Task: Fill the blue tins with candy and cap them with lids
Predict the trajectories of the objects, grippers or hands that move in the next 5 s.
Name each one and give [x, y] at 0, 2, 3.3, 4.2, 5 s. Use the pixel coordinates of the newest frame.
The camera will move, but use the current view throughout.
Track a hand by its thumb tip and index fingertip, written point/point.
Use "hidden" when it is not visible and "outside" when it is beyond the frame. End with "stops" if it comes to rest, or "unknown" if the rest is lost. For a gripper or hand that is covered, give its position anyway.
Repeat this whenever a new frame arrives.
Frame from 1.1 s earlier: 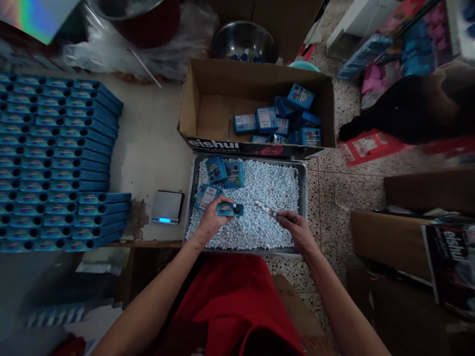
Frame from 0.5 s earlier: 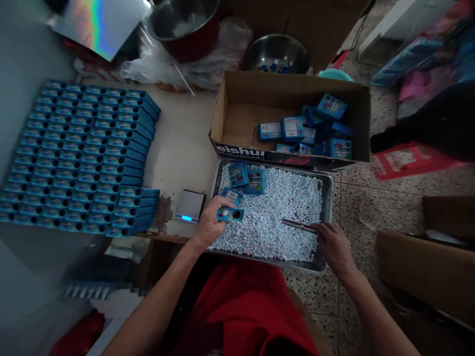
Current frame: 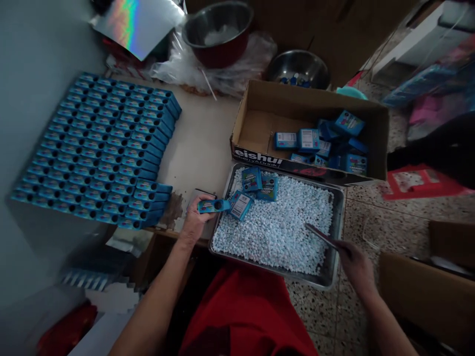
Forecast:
metal scoop: [324, 237] [326, 234] [300, 215] [286, 227] [293, 224]
blue candy tin: [213, 206] [193, 202] stops
blue candy tin: [252, 179] [252, 179] [263, 207] [253, 220] [260, 222]
left hand: [214, 213]/[210, 202] [190, 208]/[189, 196] [252, 209]/[262, 201] [255, 226]/[253, 216] [253, 228]/[260, 217]
right hand: [339, 249]/[332, 244] [344, 242]/[335, 237] [322, 220]/[308, 216] [289, 228]/[283, 227] [318, 225]/[309, 223]

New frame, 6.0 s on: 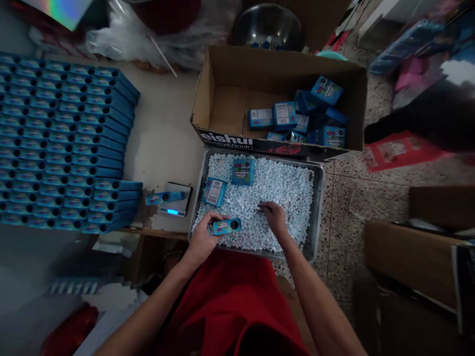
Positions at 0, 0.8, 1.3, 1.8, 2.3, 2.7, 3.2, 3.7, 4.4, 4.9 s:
metal scoop: [262, 208] [267, 220] [275, 201] [268, 214] [308, 209] [269, 207] [266, 211] [281, 210] [307, 206] [260, 194]
blue candy tin: [226, 226] [237, 216] [230, 213] [232, 212] [209, 185] [168, 161] stops
blue candy tin: [243, 171] [243, 171] [243, 171] [243, 171] [243, 171] [243, 171] [243, 165] [241, 198] [231, 208] [217, 209]
left hand: [227, 232]/[222, 222] [233, 220]/[235, 211] [229, 222]/[223, 208] [229, 218]/[229, 208] [208, 190]/[200, 177] [171, 161]/[162, 151] [251, 177]/[240, 151] [248, 210]/[241, 184] [241, 219]/[227, 194] [219, 213]/[213, 203]
right hand: [264, 208]/[259, 208] [289, 226]/[276, 222] [286, 203]/[281, 202] [291, 213]/[282, 212] [333, 220]/[320, 216] [276, 211]/[270, 210] [284, 218]/[275, 215] [307, 214]/[294, 210] [324, 209]/[316, 207] [271, 197]/[268, 196]

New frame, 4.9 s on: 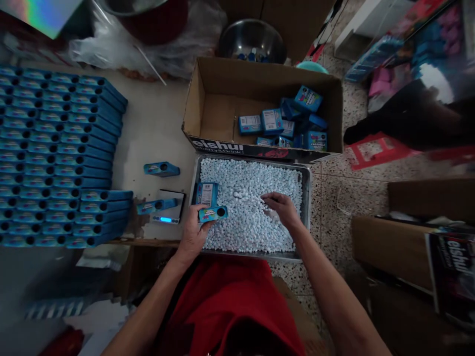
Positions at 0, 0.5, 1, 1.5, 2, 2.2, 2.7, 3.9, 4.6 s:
metal scoop: [254, 197] [252, 211] [285, 216] [252, 212] [253, 213] [252, 216] [265, 203] [295, 227] [249, 208]
blue candy tin: [213, 214] [223, 214] [210, 223] [213, 220] [225, 217] [226, 216] [211, 221] [142, 129] [154, 142]
blue candy tin: [206, 195] [206, 195] [206, 195] [206, 195] [206, 195] [206, 195] [206, 195] [206, 195] [214, 189]
left hand: [215, 218]/[208, 208] [220, 218]/[218, 209] [214, 227]/[208, 217] [215, 225]/[209, 216] [222, 223]/[220, 213] [223, 222]/[221, 213] [214, 227]/[206, 218] [151, 137]/[140, 125] [221, 193]/[204, 178]
right hand: [265, 199]/[262, 198] [274, 208]/[264, 208] [295, 214]/[290, 216] [267, 210]/[264, 210] [273, 210]/[263, 211] [276, 215]/[264, 215] [272, 203]/[270, 203] [309, 228]/[305, 227] [261, 213]/[259, 213]

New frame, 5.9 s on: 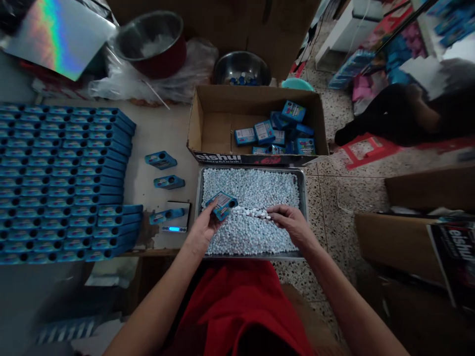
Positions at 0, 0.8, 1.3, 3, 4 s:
metal scoop: [252, 213] [294, 209] hidden hidden [252, 210]
blue candy tin: [222, 206] [213, 205] [210, 211] [206, 214] [226, 211]
left hand: [218, 202]/[219, 201] [213, 207]/[206, 199] [211, 213]/[211, 205] [211, 218]/[208, 209] [227, 213]/[227, 205]
right hand: [270, 214]/[267, 213] [305, 211]/[300, 210] unknown

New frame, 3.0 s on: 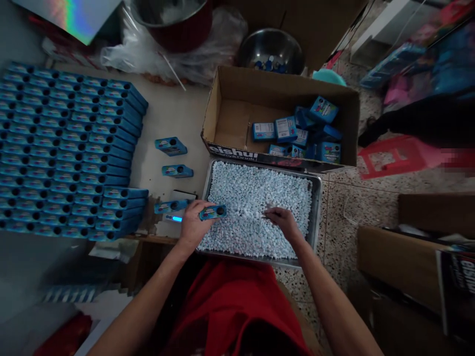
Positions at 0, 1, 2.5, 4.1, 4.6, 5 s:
metal scoop: hidden [266, 218] [286, 215] [281, 185] [257, 203] [262, 197]
blue candy tin: [213, 212] [234, 210] [209, 196] [151, 166] stops
blue candy tin: [286, 129] [286, 129] [286, 129] [221, 164] [216, 191] [228, 198]
left hand: [218, 216]/[216, 206] [235, 213]/[237, 206] [209, 201]/[203, 191] [216, 156]/[217, 153] [217, 199]/[213, 186] [228, 205]/[223, 193]

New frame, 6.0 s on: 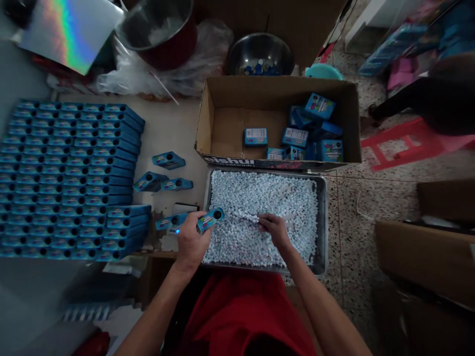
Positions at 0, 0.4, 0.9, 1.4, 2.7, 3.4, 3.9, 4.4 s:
metal scoop: [247, 218] [248, 215] [263, 217] [260, 194] [270, 221] [255, 220] [274, 218] [272, 220]
blue candy tin: [210, 220] [217, 217] [222, 217] [220, 218] [214, 224] [223, 225] [224, 222] [215, 219]
left hand: [211, 223]/[208, 215] [216, 222]/[219, 212] [221, 221]/[222, 212] [223, 224]/[219, 213] [220, 232]/[216, 219] [225, 228]/[223, 218] [226, 227]/[224, 216] [220, 225]/[214, 213]
right hand: [258, 216]/[256, 219] [266, 214]/[265, 212] [287, 221]/[279, 217] [263, 194]/[264, 194] [281, 222]/[281, 222] [273, 218]/[271, 216] [300, 222]/[293, 216] [277, 219]/[279, 218]

